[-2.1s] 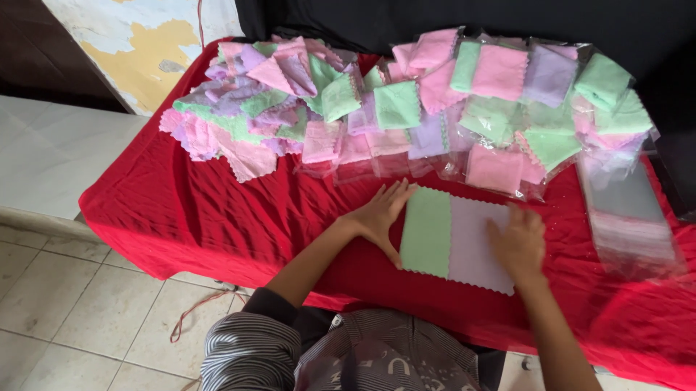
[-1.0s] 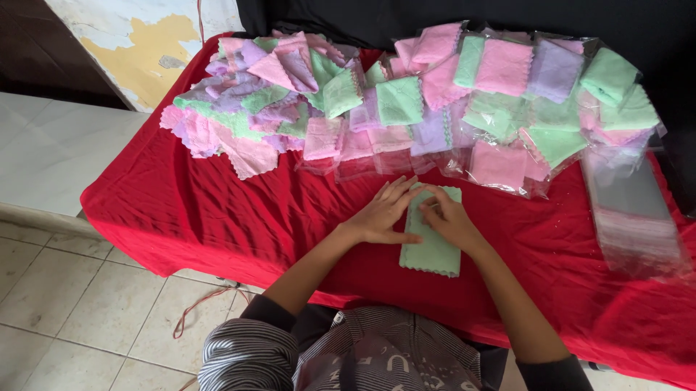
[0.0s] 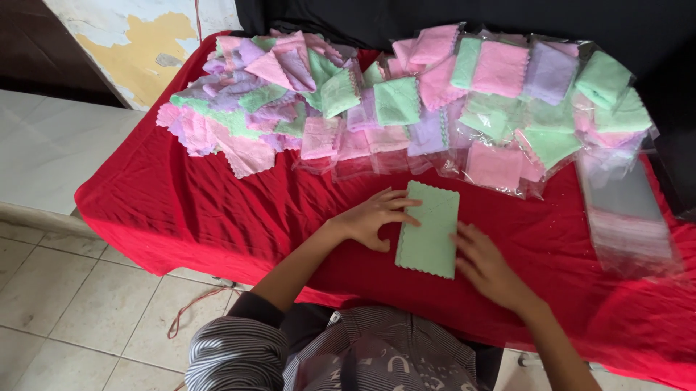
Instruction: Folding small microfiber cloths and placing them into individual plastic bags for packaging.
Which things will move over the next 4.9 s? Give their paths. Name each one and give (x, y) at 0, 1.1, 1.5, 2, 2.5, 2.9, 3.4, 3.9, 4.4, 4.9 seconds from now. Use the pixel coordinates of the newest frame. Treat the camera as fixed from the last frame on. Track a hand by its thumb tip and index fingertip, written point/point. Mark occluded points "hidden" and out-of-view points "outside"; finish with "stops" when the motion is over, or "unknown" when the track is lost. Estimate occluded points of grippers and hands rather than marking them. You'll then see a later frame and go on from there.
green and lilac microfiber cloth: (427, 229) (430, 205) (429, 201) (431, 204) (431, 219) stops
left hand: (389, 244)/(420, 225) (404, 197)/(406, 178) (425, 229)/(434, 213) (409, 214)/(419, 198) (426, 224)/(439, 207) stops
right hand: (458, 262)/(448, 235) (447, 209)/(451, 210) (424, 216)/(425, 190) (442, 219)/(440, 199) (440, 213)/(453, 198) (598, 217)/(617, 214) (634, 233)/(651, 240) (629, 258)/(631, 234) (616, 242)/(638, 235) (638, 233)/(636, 229)

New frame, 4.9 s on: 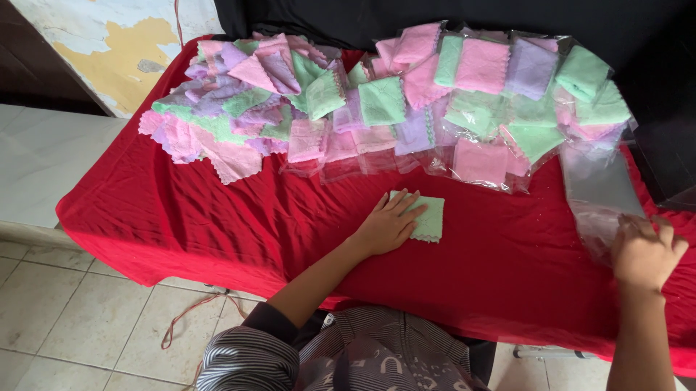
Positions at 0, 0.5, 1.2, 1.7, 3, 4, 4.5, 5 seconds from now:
pack of clear plastic bags: (605, 206) (603, 205) (601, 203) (602, 204) (603, 203) (591, 208) (604, 221) (600, 226)
left hand: (416, 223)/(427, 205) (415, 224)/(427, 205) (414, 223)/(426, 205) (415, 224)/(426, 205) (417, 224)/(428, 205) (541, 211)/(543, 206) (567, 201)/(571, 201) (571, 194)/(576, 192)
right hand: (623, 223)/(622, 219) (607, 212)/(619, 220) (612, 224)/(612, 217) (603, 231)/(595, 207) (577, 223)/(590, 214) (575, 235)/(582, 228) (601, 259)/(604, 249) (604, 267)/(601, 259)

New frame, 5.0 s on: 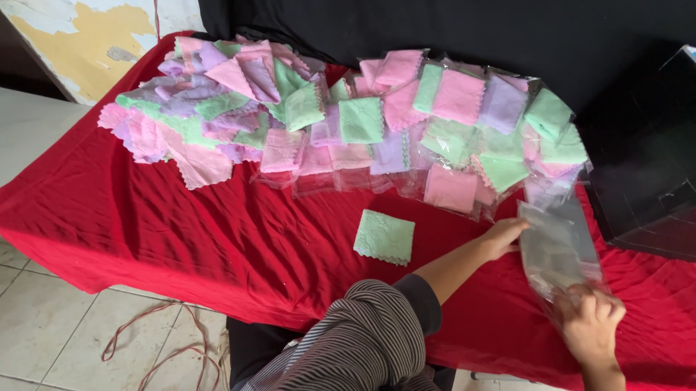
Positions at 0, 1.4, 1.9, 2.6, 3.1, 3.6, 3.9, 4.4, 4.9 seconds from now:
green and lilac microfiber cloth: (384, 237) (384, 237) (384, 237) (384, 237) (384, 237) (384, 237) (384, 237) (389, 235) (425, 236)
small clear plastic bag: hidden hidden hidden hidden hidden hidden (438, 237) (395, 191) (393, 191)
pack of clear plastic bags: (555, 261) (561, 279) (626, 295) (558, 287) (563, 279) (565, 279) (565, 273) stops
left hand: (530, 226)/(536, 225) (518, 209)/(508, 201) (523, 248)/(531, 224) (521, 237)/(537, 219) (466, 260)/(479, 252) (428, 231)/(437, 231) (434, 212)/(435, 227) (379, 194)/(384, 181) (373, 183)/(376, 175)
right hand: (556, 298)/(553, 291) (623, 358)/(625, 334) unknown

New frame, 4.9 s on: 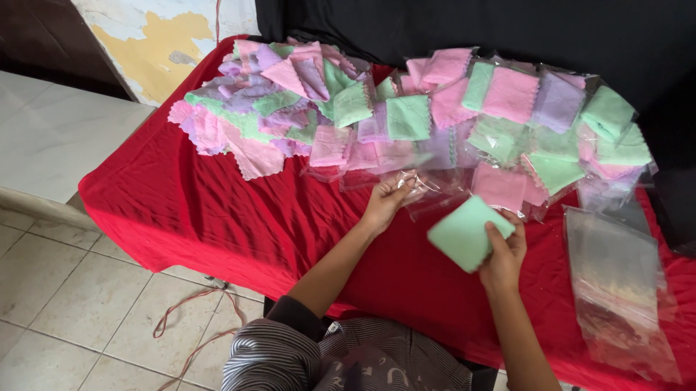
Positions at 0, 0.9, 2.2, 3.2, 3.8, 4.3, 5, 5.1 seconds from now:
green and lilac microfiber cloth: (470, 232) (440, 224) (437, 190) (451, 194) (396, 79) (429, 96) stops
pink and lilac microfiber cloth: (297, 73) (297, 73) (297, 73) (297, 73) (297, 73) (312, 49) (324, 40) (334, 45)
small clear plastic bag: (433, 189) (438, 182) (436, 182) (449, 201) (396, 83) (426, 102) stops
left hand: (412, 179)/(416, 172) (432, 203)/(436, 185) (439, 212)/(444, 201) (440, 223)/(441, 211) (410, 113)/(400, 82) (335, 86)/(345, 78) (304, 44)/(303, 40) (309, 34)/(311, 31)
right hand: (487, 224)/(504, 213) (449, 209)/(472, 206) (451, 206)/(451, 211) (462, 214)/(472, 203) (470, 211)/(478, 197) (469, 215)/(473, 199) stops

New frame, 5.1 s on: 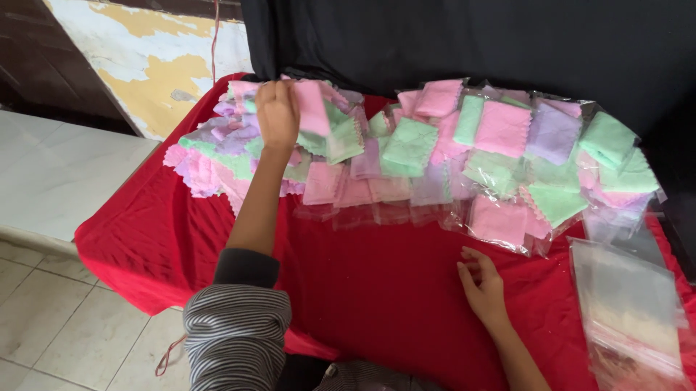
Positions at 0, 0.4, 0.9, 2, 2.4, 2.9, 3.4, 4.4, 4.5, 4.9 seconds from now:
pink and lilac microfiber cloth: (307, 108) (349, 195) (413, 296) (438, 271) stops
green microfiber cloth: (309, 137) (298, 119) stops
left hand: (289, 89)/(291, 86) (370, 177)/(378, 172) (432, 273)/(439, 264) (379, 229)/(376, 213) (426, 255)/(431, 238) (387, 245)/(378, 218) (415, 270)/(419, 246) (385, 248)/(371, 220) (396, 266)/(389, 239) (382, 304)/(396, 274)
right hand: (462, 266)/(464, 249) (445, 263)/(448, 242) (447, 296)/(448, 286) (510, 251)/(522, 262) (459, 251)/(459, 231) (482, 263)/(496, 247) (454, 276)/(460, 258) (486, 274)/(496, 253) (460, 285)/(460, 262) (479, 329)/(476, 290)

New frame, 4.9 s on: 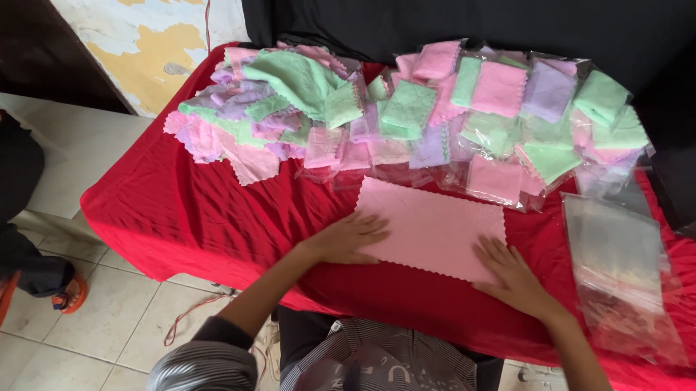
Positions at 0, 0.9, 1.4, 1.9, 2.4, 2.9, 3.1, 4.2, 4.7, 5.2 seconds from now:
pink and lilac microfiber cloth: (430, 231) (453, 243) (434, 242) (430, 235) (431, 237) (433, 236) (432, 235) (458, 239) stops
left hand: (380, 260)/(392, 233) (367, 202)/(375, 191) (384, 189)/(381, 183) (393, 217)/(393, 196) (415, 248)/(418, 224) (430, 229)/(430, 204) (416, 223)/(414, 197) (450, 247)/(455, 213) (419, 248)/(426, 207) (408, 271)/(429, 199)
right hand: (471, 282)/(468, 247) (546, 235)/(550, 223) (507, 206)/(505, 200) (468, 231)/(475, 212) (452, 249)/(453, 230) (439, 228)/(443, 207) (457, 228)/(468, 210) (456, 214)/(458, 208) (418, 232)/(424, 209) (425, 242)/(456, 217)

